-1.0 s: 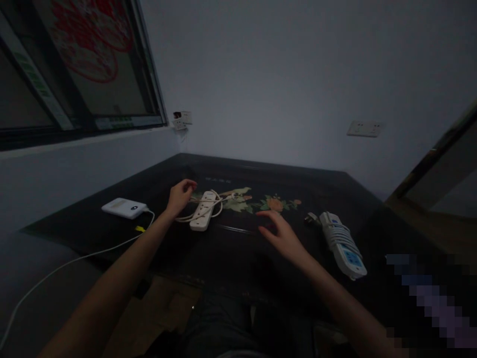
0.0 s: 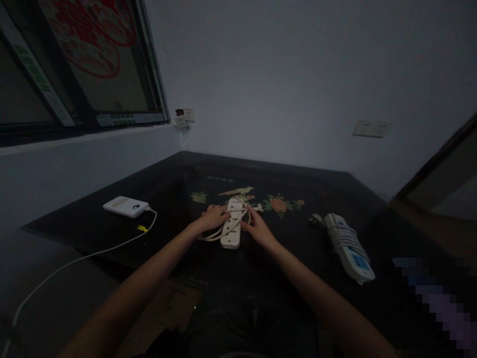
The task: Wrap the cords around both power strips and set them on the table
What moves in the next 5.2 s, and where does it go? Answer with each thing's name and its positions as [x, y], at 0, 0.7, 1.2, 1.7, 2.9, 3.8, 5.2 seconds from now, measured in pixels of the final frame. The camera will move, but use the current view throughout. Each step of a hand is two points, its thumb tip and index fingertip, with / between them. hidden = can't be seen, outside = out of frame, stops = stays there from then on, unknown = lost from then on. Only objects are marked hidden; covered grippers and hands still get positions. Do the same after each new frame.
white power strip with long cream cord: [233, 222] [274, 248] [273, 251] [272, 254] [273, 250] [273, 249] [274, 245]
left hand: [230, 214]/[230, 213] [266, 216]/[265, 216] [282, 235]/[291, 231] [283, 232]/[288, 230] [284, 237]/[288, 233] [288, 241]/[288, 235] [223, 191]/[225, 189]
right hand: [240, 222]/[242, 204] [304, 229]/[299, 220] [301, 233]/[292, 224] [300, 233]/[302, 227] [284, 243]/[287, 219] [287, 234]/[290, 230] [292, 238]/[290, 236]

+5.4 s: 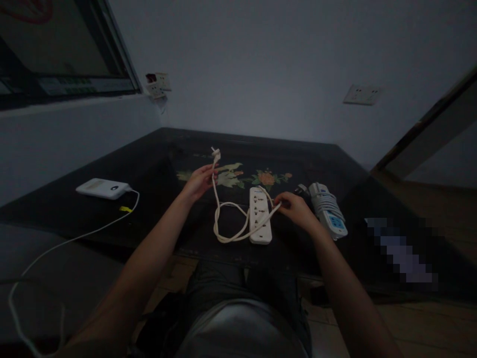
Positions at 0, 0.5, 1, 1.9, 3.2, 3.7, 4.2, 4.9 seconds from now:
left hand: [216, 170]/[217, 166] [232, 178]/[236, 170] [242, 194]/[246, 192] [224, 205]/[237, 199] [237, 211]/[243, 199] [234, 209]/[239, 206] [228, 209]/[232, 206] [177, 194]/[168, 180]
right hand: [278, 208]/[274, 205] [280, 187]/[277, 177] [277, 189]/[279, 179] [270, 199]/[271, 188] [239, 214]/[237, 193] [247, 206]/[238, 202] [248, 204]/[242, 202] [245, 206]/[239, 205]

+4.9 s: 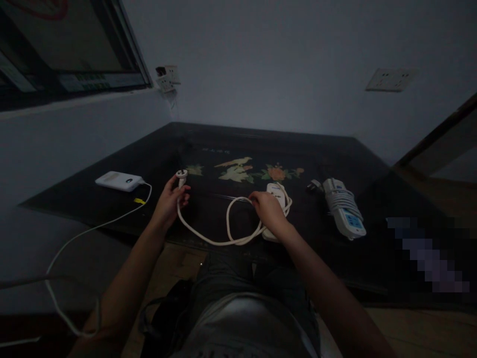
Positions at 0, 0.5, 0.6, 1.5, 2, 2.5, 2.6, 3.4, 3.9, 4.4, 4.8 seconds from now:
left hand: [187, 188]/[179, 173] [188, 191]/[194, 183] [193, 191]/[197, 180] [184, 178]/[178, 185] [171, 189]/[176, 186] [202, 203]/[208, 198] [213, 209]/[220, 205] [240, 219]/[244, 217] [226, 210]/[233, 207] [232, 241]/[243, 229] [294, 248]/[301, 232]
right hand: [255, 201]/[249, 200] [279, 204]/[272, 203] [284, 218]/[277, 216] [267, 237]/[264, 235] [269, 237]/[264, 222] [257, 246]/[250, 238] [253, 247]/[248, 238] [259, 235]/[250, 232] [300, 258]/[289, 256] [372, 232]/[355, 225] [376, 225]/[362, 221]

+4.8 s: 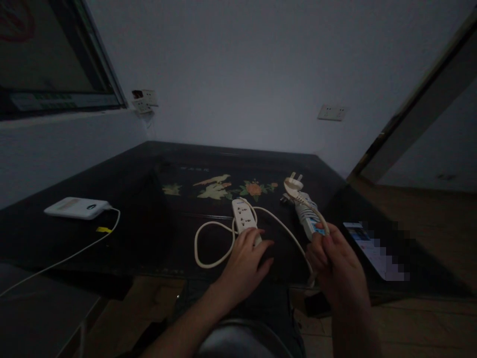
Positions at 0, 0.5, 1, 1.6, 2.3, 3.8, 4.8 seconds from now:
white power strip with long cream cord: [246, 223] [242, 224] [243, 227] [241, 227] [247, 240] [213, 218] [229, 229]
left hand: [268, 261]/[273, 244] [242, 249]/[251, 246] [237, 244]/[237, 221] [233, 243]/[233, 222] [231, 259]/[239, 235] [207, 235]/[207, 217] [231, 250]/[228, 234]
right hand: [323, 231]/[314, 229] [296, 226]/[286, 225] [315, 219]/[313, 215] [266, 211]/[267, 207] [278, 171]/[288, 168] [375, 200]/[392, 202] [289, 172]/[298, 172]

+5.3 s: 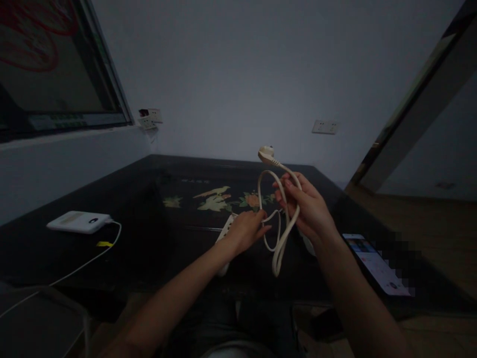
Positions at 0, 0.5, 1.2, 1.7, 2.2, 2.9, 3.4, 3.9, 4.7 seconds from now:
white power strip with long cream cord: [226, 242] [227, 246] [231, 251] [230, 252] [230, 251] [227, 254] [226, 258] [230, 255] [229, 254]
left hand: [269, 226]/[268, 221] [235, 192]/[234, 200] [221, 186]/[222, 194] [218, 187]/[216, 196] [215, 188]/[216, 195] [221, 184]/[224, 188] [216, 92]/[220, 112] [167, 110]/[172, 129] [202, 154]/[212, 143]
right hand: [284, 181]/[285, 179] [277, 191]/[281, 188] [261, 207]/[260, 200] [234, 211]/[232, 216] [255, 125]/[255, 125] [218, 64]/[227, 68] [218, 80]/[225, 85] [274, 62]/[274, 71] [203, 156]/[211, 164]

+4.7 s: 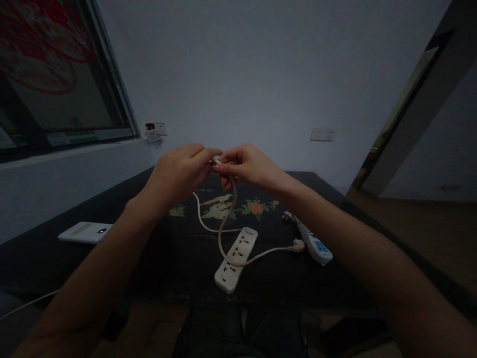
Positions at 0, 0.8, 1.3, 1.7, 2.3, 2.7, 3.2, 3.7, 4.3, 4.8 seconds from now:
white power strip with long cream cord: [236, 259] [240, 256] [239, 257] [239, 256] [238, 257] [238, 258] [238, 258] [236, 258] [228, 256] [225, 258]
left hand: [209, 166]/[218, 156] [175, 140]/[180, 145] unknown
right hand: [210, 168]/[218, 175] [255, 275]/[255, 285] [303, 192]/[306, 198] [331, 189]/[328, 192] [349, 210]/[350, 205] [368, 221]/[370, 216] [320, 217]/[322, 213] [282, 238]/[282, 238] [270, 245]/[269, 241] [220, 241]/[223, 235]

